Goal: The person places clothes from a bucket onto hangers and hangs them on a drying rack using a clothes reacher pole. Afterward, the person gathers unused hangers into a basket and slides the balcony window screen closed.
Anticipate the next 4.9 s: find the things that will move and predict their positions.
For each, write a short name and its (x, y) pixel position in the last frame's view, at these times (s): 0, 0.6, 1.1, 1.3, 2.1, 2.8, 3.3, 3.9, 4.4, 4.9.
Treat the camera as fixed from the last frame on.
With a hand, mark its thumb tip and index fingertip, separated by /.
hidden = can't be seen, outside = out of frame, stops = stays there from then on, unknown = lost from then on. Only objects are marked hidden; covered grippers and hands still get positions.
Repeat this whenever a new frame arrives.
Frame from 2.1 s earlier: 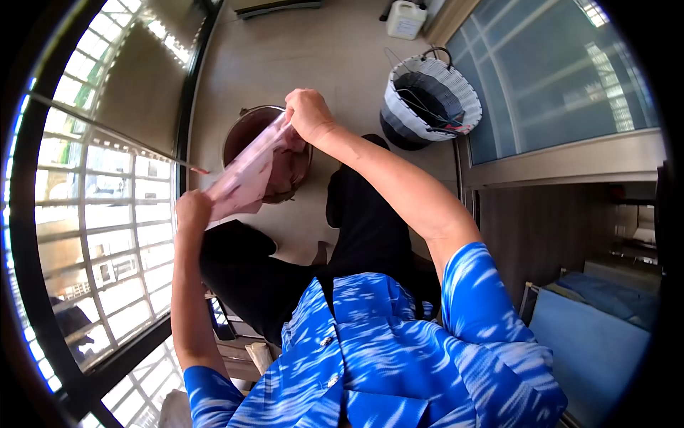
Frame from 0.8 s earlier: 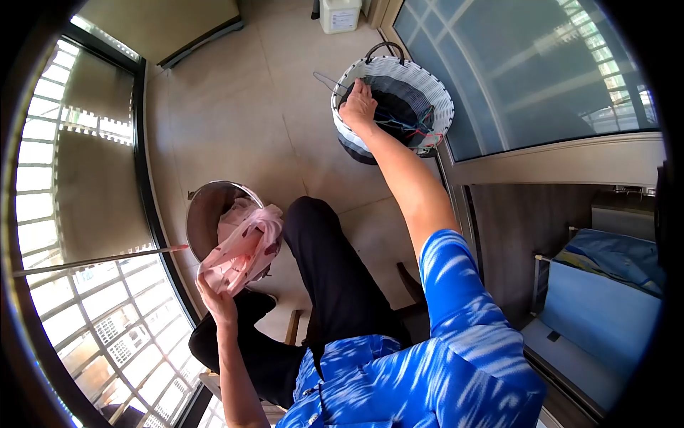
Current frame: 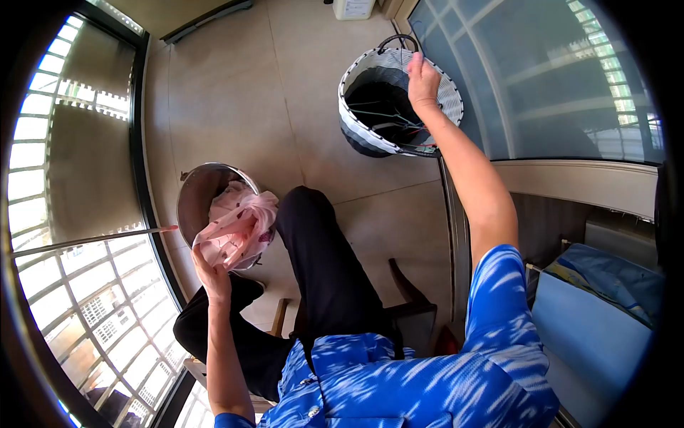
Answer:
pink patterned long-sleeve shirt: (237, 230) (237, 230) (239, 227) (240, 226) (249, 218) (241, 211) stops
gray wire hanger: (379, 116) (379, 116) (379, 116) (379, 116) (379, 104) (382, 119) (374, 121) (390, 114) (385, 101) (344, 108)
blue wire hanger: (411, 80) (465, 83) (465, 108) (465, 113) (450, 111) (413, 119) (400, 138) (418, 172) (430, 177) (412, 154)
green wire hanger: (399, 120) (399, 120) (399, 120) (399, 120) (423, 120) (416, 109) (412, 110) (419, 109) (421, 110) (409, 110)
left hand: (214, 267)/(196, 241) (215, 268)/(197, 243) (218, 263)/(201, 237) (220, 261)/(204, 235) (229, 230)/(231, 217) (358, 148)/(345, 152) (369, 182)/(362, 178) (368, 188)/(367, 188) (371, 180)/(368, 180) (356, 178)/(351, 177)
right hand: (417, 54)/(409, 69) (476, 54)/(464, 72) (470, 97)/(455, 112) (471, 101)/(466, 118) (399, 88)/(392, 97) (362, 169)/(368, 175) (393, 194)/(391, 190) (418, 155)/(415, 148) (437, 150)/(433, 143) (435, 144)/(425, 148)

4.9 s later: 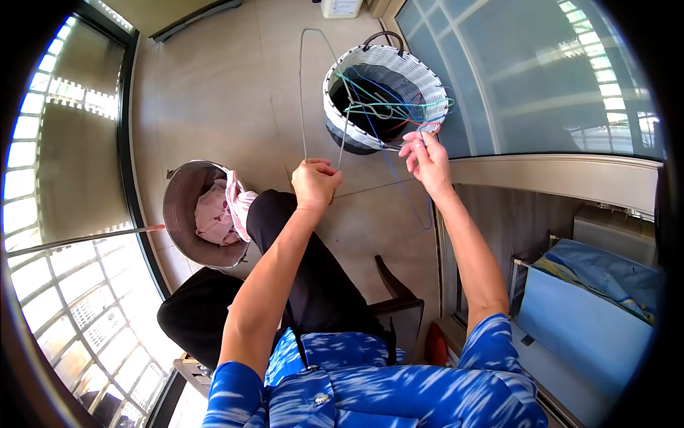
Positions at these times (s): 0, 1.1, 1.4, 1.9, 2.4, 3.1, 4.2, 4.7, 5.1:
pink patterned long-sleeve shirt: (227, 210) (227, 210) (227, 210) (227, 210) (227, 210) (227, 210) (175, 230) (137, 253) (146, 248)
gray wire hanger: (326, 105) (331, 83) (325, 83) (339, 96) (315, 111) (204, 151) (196, 189) (220, 207) (171, 213)
blue wire hanger: (393, 150) (379, 117) (407, 111) (413, 106) (412, 106) hidden hidden hidden hidden
left hand: (337, 174)/(333, 173) (335, 167)/(333, 168) (335, 164)/(333, 167) (338, 173)/(334, 174) (326, 186)/(322, 188) (206, 210)/(198, 208) (144, 226)/(150, 228) unknown
right hand: (415, 139)/(406, 143) (409, 107)/(401, 107) (415, 99)/(405, 99) (410, 79)/(401, 82) (419, 89)/(423, 77) (199, 115)/(197, 145) (187, 200)/(197, 202) (203, 219)/(209, 211) (161, 219)/(163, 224)

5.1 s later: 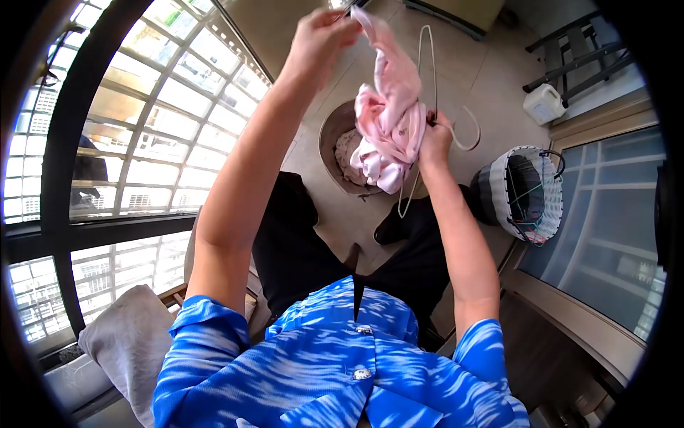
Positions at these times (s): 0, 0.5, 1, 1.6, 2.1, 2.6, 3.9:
pink patterned long-sleeve shirt: (390, 112) (385, 132) (374, 134) (360, 138) (372, 142) (379, 144) (312, 126)
gray wire hanger: (430, 120) (423, 105) (416, 106) (410, 152) (455, 124) (463, 105) (383, 111)
left hand: (352, 12)/(352, 7) (392, 191)/(359, 137) (350, 130)/(363, 124) (340, 61)/(348, 70) (318, 106)/(300, 78) (305, 90)/(308, 76) (246, 37)/(260, 25)
right hand: (416, 113)/(417, 117) (398, 95)/(415, 103) (398, 102)/(411, 108) (385, 150)/(391, 144) (454, 121)/(453, 122) (463, 113)/(465, 115) (407, 110)/(399, 153)

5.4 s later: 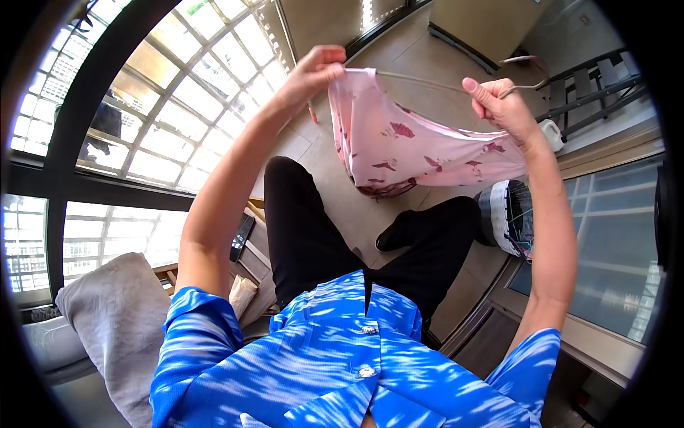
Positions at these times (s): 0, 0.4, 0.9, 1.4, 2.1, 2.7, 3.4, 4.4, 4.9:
pink patterned long-sleeve shirt: (401, 144) (409, 126) (412, 111) (447, 128) (427, 133) (400, 97) (316, 57) outside hidden
gray wire hanger: (470, 92) (499, 75) (512, 71) (505, 48) (470, 23) outside outside outside hidden
left hand: (342, 68)/(342, 50) (330, 66)/(330, 62) outside (379, 4)/outside outside outside outside outside unknown
right hand: (466, 81)/(491, 116) (510, 74)/(524, 106) (524, 74)/(535, 111) (517, 51)/(536, 89) (483, 20)/(486, 44) (534, 6)/(536, 13) unknown

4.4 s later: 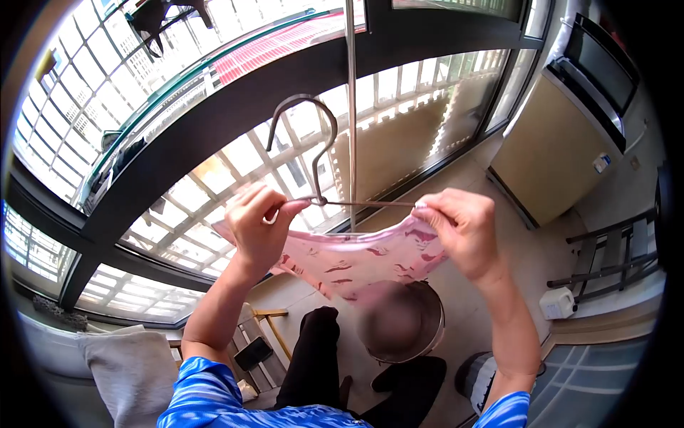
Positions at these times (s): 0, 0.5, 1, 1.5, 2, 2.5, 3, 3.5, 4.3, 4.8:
pink patterned long-sleeve shirt: (353, 260) outside hidden hidden outside outside outside outside hidden hidden
gray wire hanger: (323, 201) (206, 98) hidden (101, 3) outside hidden outside outside hidden hidden
metal clothes reacher pole: (352, 107) (352, 107) (353, 6) outside outside outside outside outside outside outside
left hand: (306, 201)/(280, 212) (205, 130)/(174, 142) (94, 66)/(82, 79) unknown
right hand: (423, 208)/(425, 203) (376, 2)/(381, 25) (344, 7)/(356, 13) (374, 2)/(369, 20) (167, 4)/(179, 2) (175, 8)/(185, 11) (181, 15)/(192, 18) (174, 12)/(185, 14) (168, 8)/(178, 8) outside

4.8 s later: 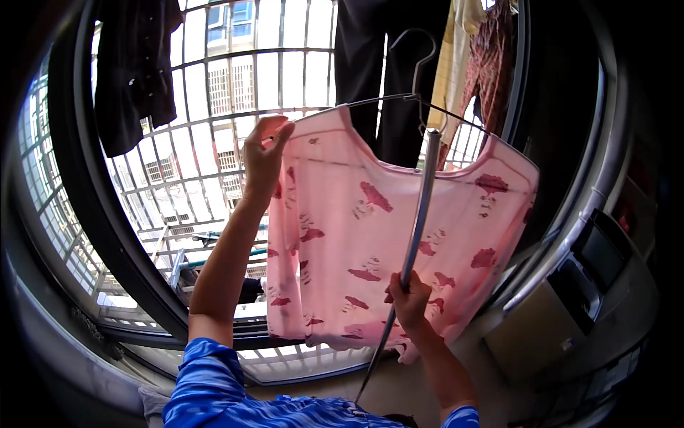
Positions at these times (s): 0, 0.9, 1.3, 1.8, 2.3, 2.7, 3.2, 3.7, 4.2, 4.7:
pink patterned long-sleeve shirt: (385, 246) (359, 137) (341, 106) (351, 53) (335, 25) (333, 13) (321, 12) (332, 72) stops
gray wire hanger: (414, 97) outside outside outside outside outside outside outside hidden hidden
metal clothes reacher pole: (408, 267) (376, 167) (357, 151) (332, 137) (339, 127) (336, 126) (335, 128) (339, 140) (367, 187) (428, 245)
left hand: (293, 124)/(286, 119) (365, 316)/(346, 292) (357, 301)/(355, 302) (337, 219)/(335, 227) (354, 184)/(336, 159) (343, 183)/(328, 148) (340, 190)/(327, 156) (346, 204)/(336, 181) (371, 209)/(375, 209) (396, 314)/(393, 314)
right hand: (393, 275)/(395, 282) (362, 143)/(367, 157) (340, 115)/(357, 118) (319, 300)/(326, 284) (327, 251)/(329, 261) (325, 216)/(330, 223) (326, 220)/(332, 226) (332, 243)/(335, 247) (342, 324)/(345, 328) (404, 281)/(412, 276)

